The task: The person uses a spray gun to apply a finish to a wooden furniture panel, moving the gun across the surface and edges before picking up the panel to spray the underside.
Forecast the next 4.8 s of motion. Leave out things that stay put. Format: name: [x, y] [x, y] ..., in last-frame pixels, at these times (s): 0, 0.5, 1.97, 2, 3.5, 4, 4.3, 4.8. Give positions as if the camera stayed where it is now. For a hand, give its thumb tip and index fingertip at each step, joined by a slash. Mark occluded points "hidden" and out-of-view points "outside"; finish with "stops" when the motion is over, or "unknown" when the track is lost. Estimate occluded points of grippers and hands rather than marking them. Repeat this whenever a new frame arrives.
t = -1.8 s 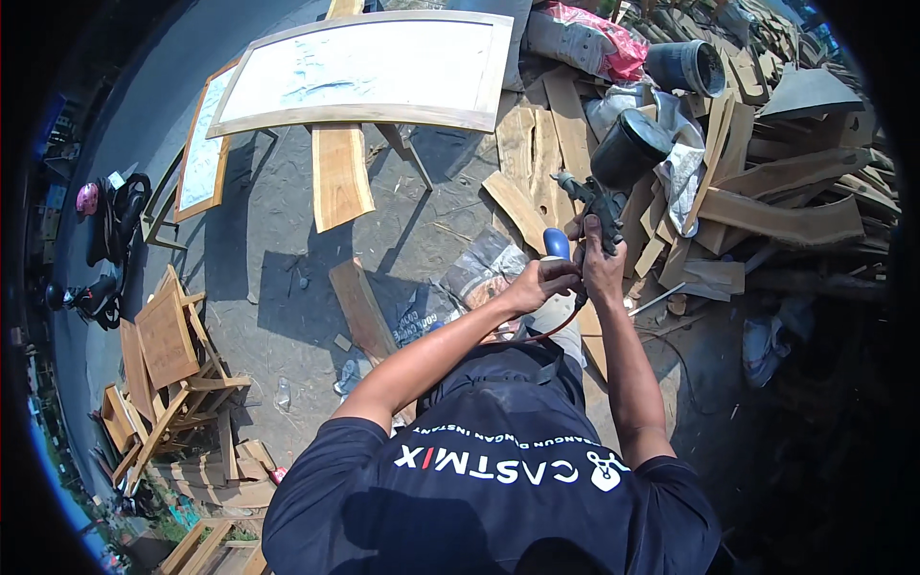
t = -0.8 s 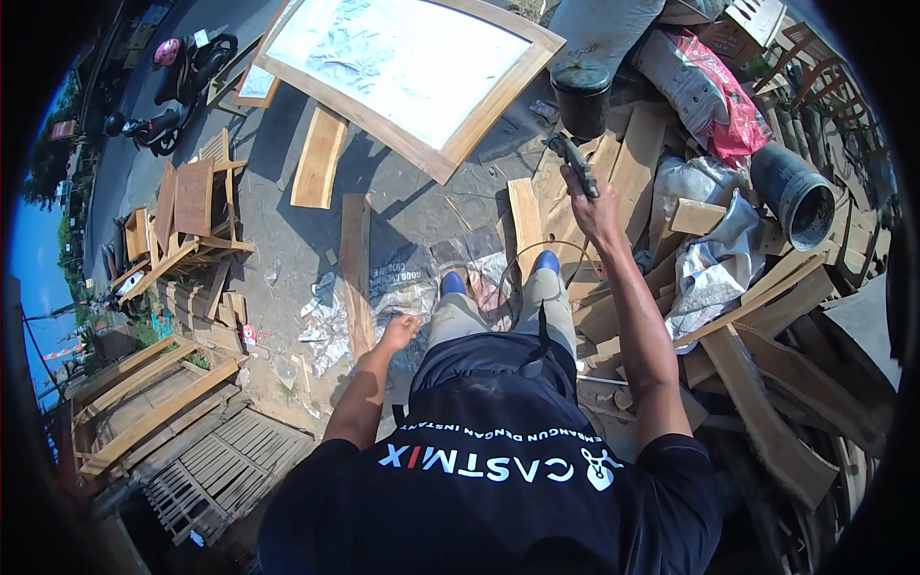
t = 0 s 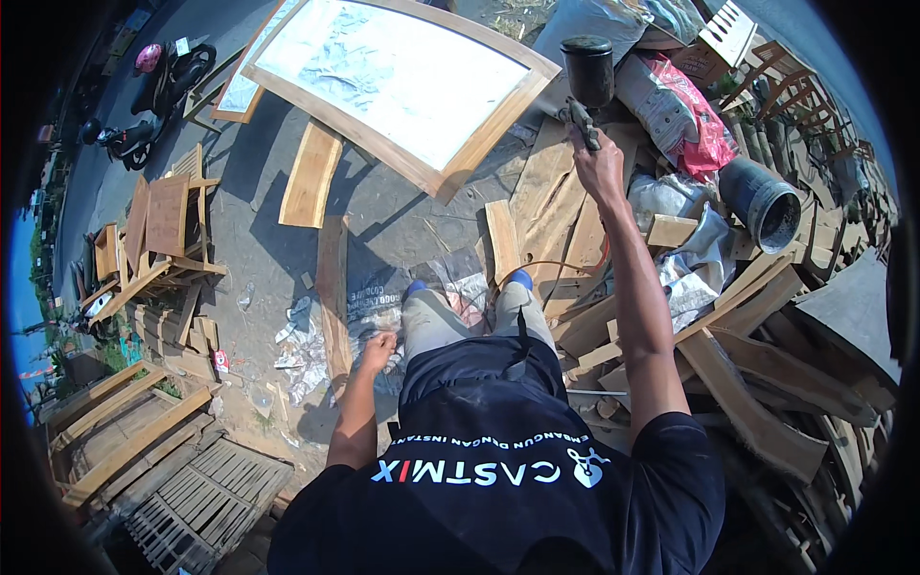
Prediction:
black spray gun with paint cup: [585, 91] [533, 67] [536, 44] [529, 45] [327, 158] [273, 116] [245, 103] [210, 72]
left hand: [394, 335]/[396, 336] [331, 301]/[332, 303] [269, 253]/[271, 257] [269, 251]/[271, 255] [252, 223]/[253, 227] [244, 269]/[248, 271] [239, 283]/[243, 286] [205, 207]/[208, 209]
right hand: [573, 129]/[583, 137] [509, 105]/[527, 116] [507, 61]/[522, 79] [497, 66]/[514, 85] [301, 189]/[311, 202] [262, 153]/[273, 154] [238, 138]/[248, 140] [203, 98]/[211, 99]

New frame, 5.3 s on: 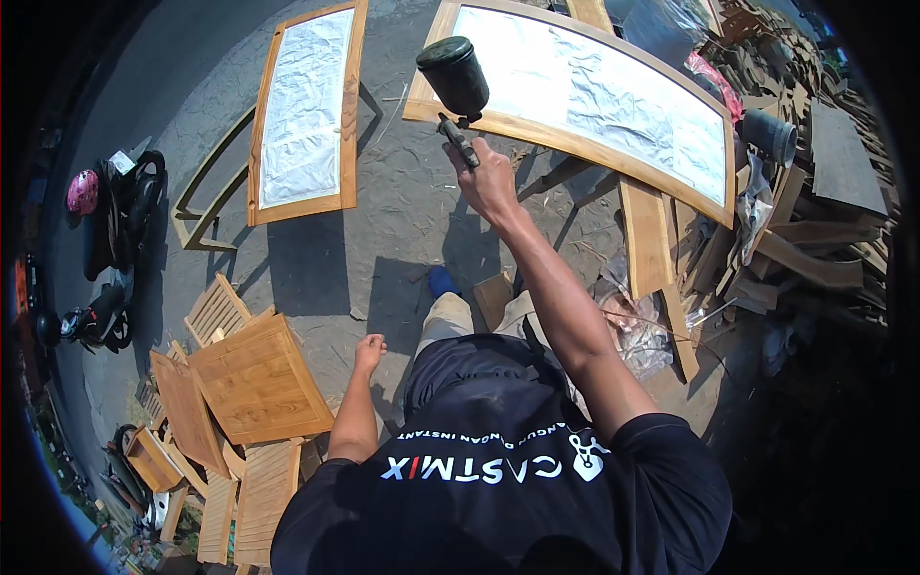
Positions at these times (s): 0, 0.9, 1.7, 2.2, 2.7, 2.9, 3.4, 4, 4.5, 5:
black spray gun with paint cup: [456, 99] [733, 210] [770, 230] [705, 175] [599, 113] [549, 91] [456, 59] outside outside outside
left hand: [380, 336]/[382, 338] [460, 253]/[456, 257] [474, 263]/[469, 269] [453, 283]/[451, 287] [406, 311]/[407, 315] [395, 318]/[396, 321] [368, 333]/[370, 335] [378, 293]/[381, 296] [375, 278]/[378, 283] [331, 261]/[335, 265]
right hand: [455, 152]/[475, 157] [714, 229]/[709, 242] [752, 242]/[748, 252] [693, 208]/[692, 216] [593, 159]/[599, 170] [545, 138]/[554, 147] [462, 103]/[479, 121] [509, 26]/[520, 47] outside [493, 30]/[506, 49]

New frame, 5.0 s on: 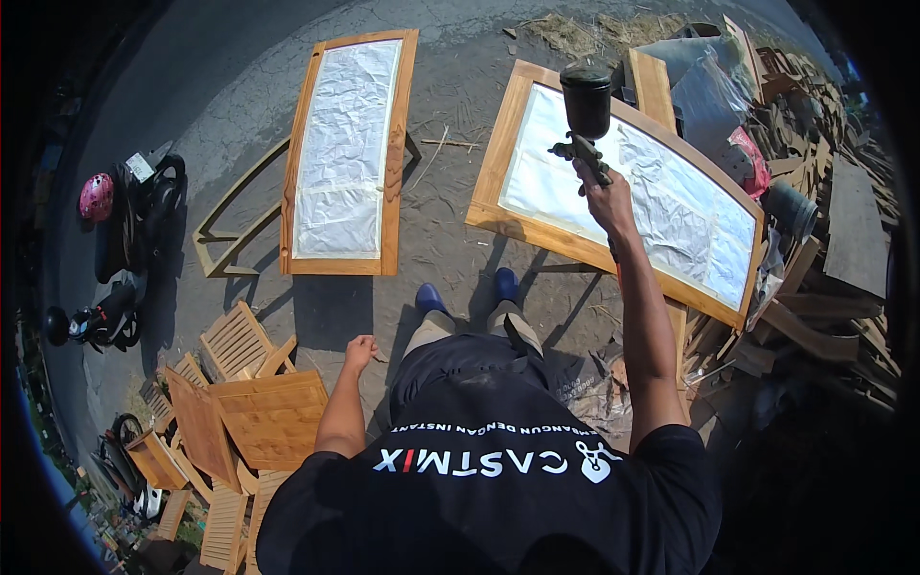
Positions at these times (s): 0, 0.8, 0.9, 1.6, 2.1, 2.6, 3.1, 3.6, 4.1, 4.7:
black spray gun with paint cup: [585, 121] [544, 113] [540, 91] [562, 51] [591, 77] [691, 134] [751, 182] [783, 217] [800, 236] [774, 197]
left hand: [372, 337]/[375, 339] [357, 323]/[360, 327] [355, 338]/[359, 342] [356, 329]/[360, 333] [352, 308]/[355, 311] [394, 314]/[397, 319] [431, 293]/[431, 299] [442, 288]/[439, 294] [451, 285]/[449, 291] [446, 277]/[445, 284]
right hand: [577, 164]/[583, 182] [530, 157]/[542, 174] [529, 128]/[541, 144] [549, 86]/[560, 101] [569, 109]/[578, 126] [671, 157]/[673, 172] [734, 194]/[727, 210] [767, 219]/[760, 230] [785, 232]/[778, 242] [759, 205]/[749, 219]

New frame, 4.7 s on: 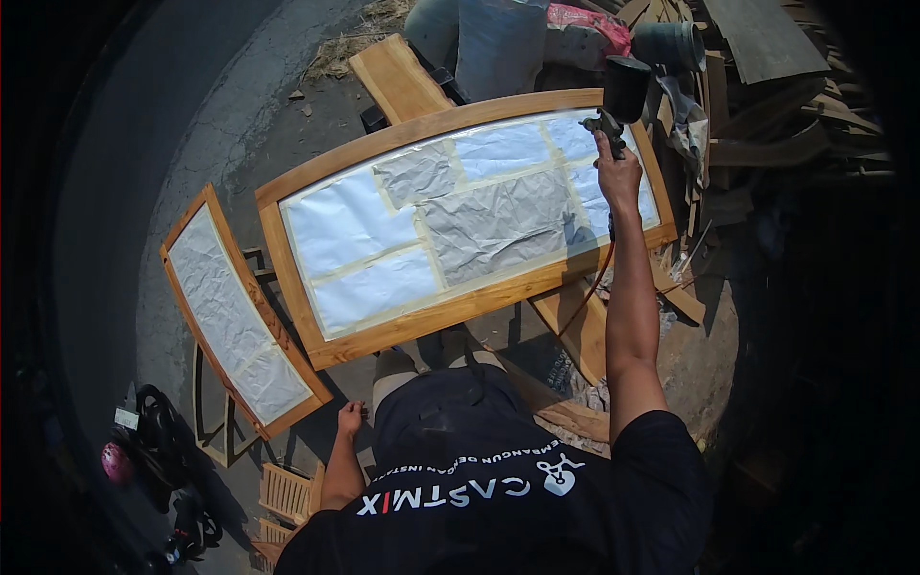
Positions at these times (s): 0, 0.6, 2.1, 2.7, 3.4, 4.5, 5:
black spray gun with paint cup: [618, 105] [462, 129] [318, 143] [492, 89] [625, 80] [694, 200] [741, 234]
left hand: [359, 399]/[364, 402] [329, 402]/[334, 404] [308, 411]/[315, 414] [333, 394]/[339, 396] [342, 389]/[343, 392] [352, 372]/[353, 379] [349, 355]/[352, 356]
right hand: [600, 134]/[601, 156] [447, 181]/[466, 196] [319, 197]/[346, 196] [476, 132]/[493, 148] [601, 100]/[604, 126] [672, 224]/[659, 236] [715, 259]/[710, 275]

